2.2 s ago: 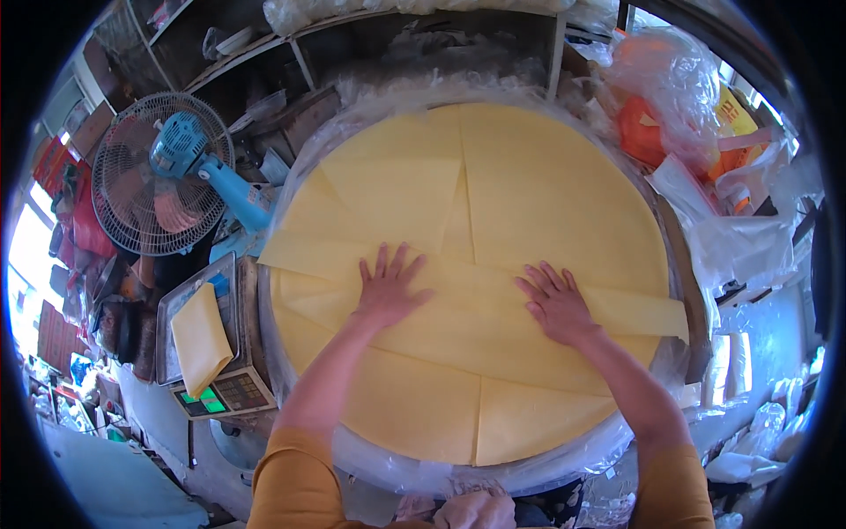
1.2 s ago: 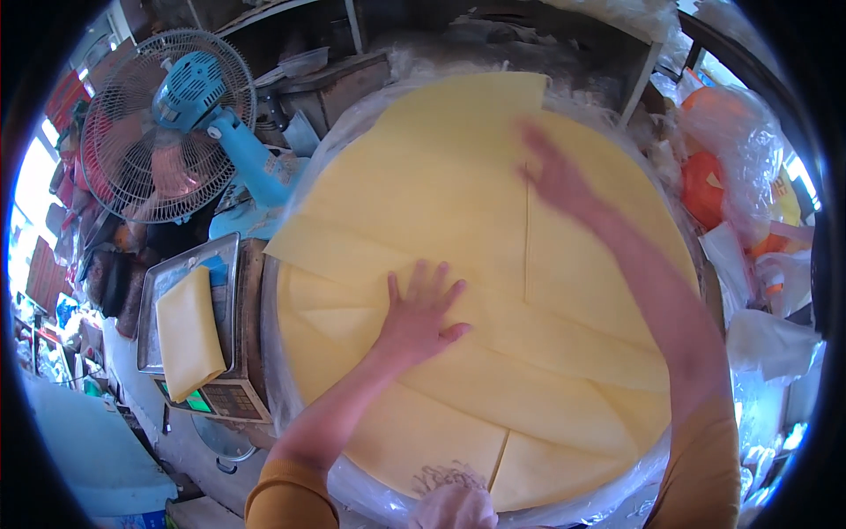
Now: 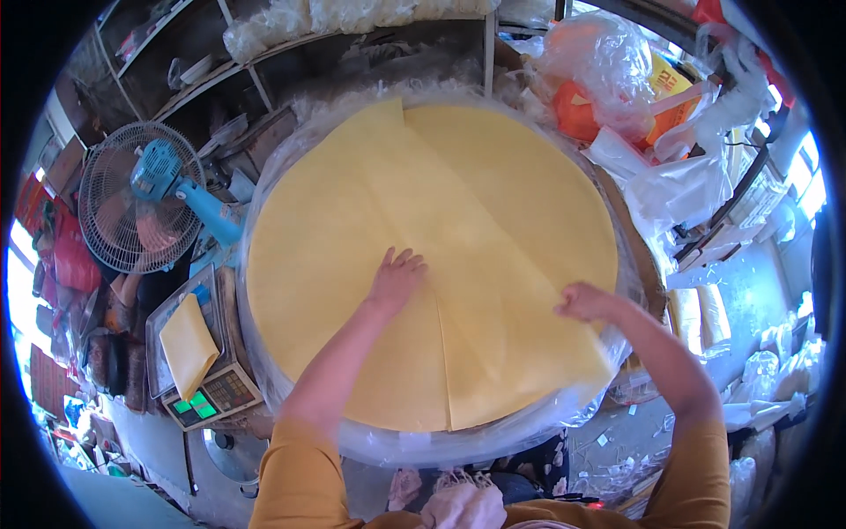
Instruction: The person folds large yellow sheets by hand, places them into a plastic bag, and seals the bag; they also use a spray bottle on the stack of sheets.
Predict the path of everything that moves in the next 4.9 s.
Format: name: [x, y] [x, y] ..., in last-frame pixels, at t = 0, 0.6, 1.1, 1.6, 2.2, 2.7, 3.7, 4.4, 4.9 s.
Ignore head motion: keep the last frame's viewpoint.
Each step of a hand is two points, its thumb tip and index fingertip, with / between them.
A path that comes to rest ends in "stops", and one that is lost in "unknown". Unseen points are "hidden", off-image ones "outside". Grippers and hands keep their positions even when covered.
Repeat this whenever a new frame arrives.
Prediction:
large yellow sheet: [478, 275] [477, 277] [485, 269] [483, 271] [478, 266] [478, 262] [485, 272] [491, 301] [494, 294]
left hand: [414, 285]/[425, 268] [425, 352]/[441, 328] [441, 335]/[431, 331] [443, 341]/[432, 337] [440, 346]/[427, 336] [495, 352]/[483, 317] [445, 222]/[439, 220] [441, 278]/[449, 254] [486, 339]/[474, 301]
right hand: [558, 316]/[565, 316] [541, 336]/[517, 312] [538, 339]/[540, 331] [523, 300]/[539, 297] [521, 311]/[521, 281] [514, 300]/[520, 272] [518, 229]/[524, 224] [531, 227]/[525, 223] [528, 319]/[542, 296]

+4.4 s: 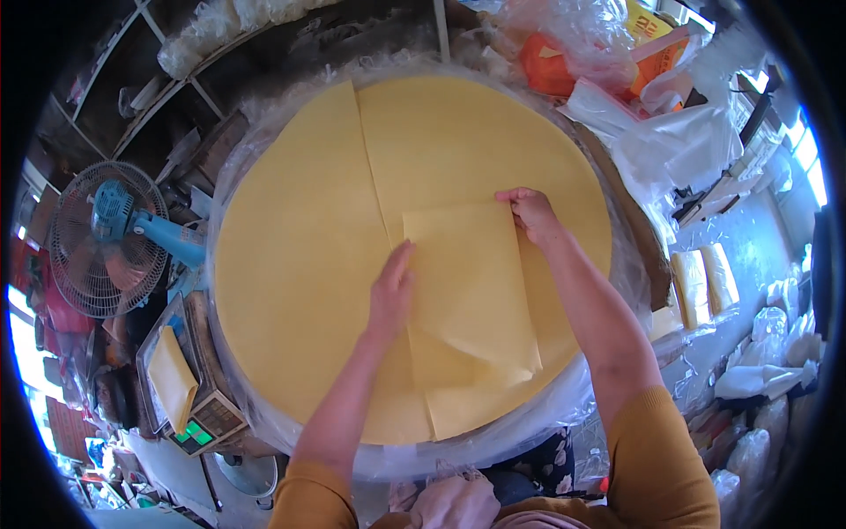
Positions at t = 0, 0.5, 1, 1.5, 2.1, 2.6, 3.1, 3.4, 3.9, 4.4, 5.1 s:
large yellow sheet: [469, 288] [470, 283] [464, 277] [465, 270] [476, 286] [470, 277] [477, 284] [471, 282] [484, 279] [498, 311] [478, 336]
small folded yellow sheet: [172, 377] [172, 377] [172, 377] [172, 377] [172, 377] [172, 377] [172, 377] [172, 377] [172, 377] [202, 349] [380, 332]
left hand: [406, 274]/[411, 247] [463, 337]/[444, 298] [472, 350]/[458, 310] [443, 358]/[457, 320] [423, 354]/[427, 331] [434, 293]/[407, 258] [474, 285]/[450, 252] [473, 280]/[448, 246] [206, 351]/[172, 352] [194, 373]/[189, 374] [337, 365]/[320, 322]
right hand: [505, 200]/[497, 197] [508, 310]/[523, 280] [490, 304]/[494, 267] [533, 312]/[503, 296] [535, 330]/[526, 314] [519, 281]/[536, 282] [487, 280]/[482, 244] [487, 274]/[481, 240] [514, 279]/[508, 245] [524, 332]/[538, 296] [492, 334]/[490, 328]

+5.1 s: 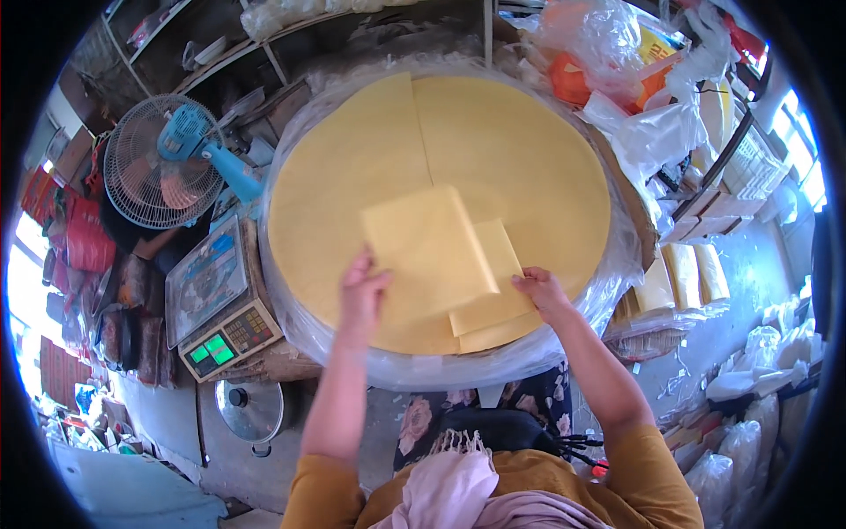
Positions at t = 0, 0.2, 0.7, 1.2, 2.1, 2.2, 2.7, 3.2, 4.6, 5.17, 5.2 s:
large yellow sheet: [500, 284] [492, 318] [481, 281] [308, 256] hidden hidden hidden hidden hidden hidden hidden
small folded yellow sheet: [428, 251] [476, 275] [478, 270] [297, 253] [206, 283] stops
large half-round yellow sheet: [346, 196] [346, 196] [346, 196] [346, 196] [354, 228] [353, 228] [344, 177] [428, 218] [449, 206] [448, 225] [445, 225]
left hand: [387, 277]/[377, 242] [445, 290]/[436, 260] [440, 285]/[424, 256] [294, 288]/[266, 260] [368, 356]/[381, 344] [384, 356]/[395, 341] [408, 332]/[398, 302] [331, 290]/[307, 255] [429, 264]/[417, 238] [326, 263]/[316, 244] [325, 265]/[316, 246]
right hand: [513, 279]/[511, 276] [516, 275]/[511, 276] [506, 271]/[506, 276] [466, 287]/[464, 286] [430, 335]/[433, 332] [430, 324]/[435, 322] [409, 209]/[404, 210] [607, 228]/[586, 212] [449, 272]/[442, 249] [541, 262]/[540, 239] [541, 264]/[540, 241]

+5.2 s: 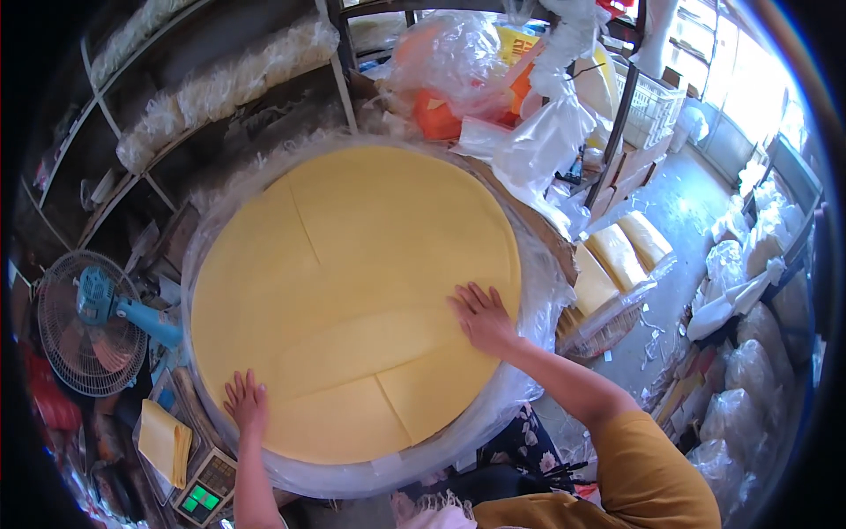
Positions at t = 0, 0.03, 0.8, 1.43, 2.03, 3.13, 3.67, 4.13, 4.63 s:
large half-round yellow sheet: [364, 311] [361, 312] [366, 324] [353, 336] [355, 338] [358, 332] [384, 314] [389, 321] [391, 309]
left hand: [263, 389]/[247, 372] [263, 391]/[248, 374] [265, 317]/[257, 292] [241, 322]/[244, 312] [341, 329]/[326, 302] [364, 388]/[344, 351] [352, 363]/[360, 343] [371, 412]/[385, 389] [375, 376]/[363, 371]
right hand: [465, 320]/[456, 297] [466, 321]/[456, 299] [461, 243]/[457, 227] [492, 288]/[460, 284] [490, 293]/[459, 292] [487, 277]/[476, 261] [482, 374]/[487, 372] [466, 353]/[430, 344] [455, 337]/[459, 322]

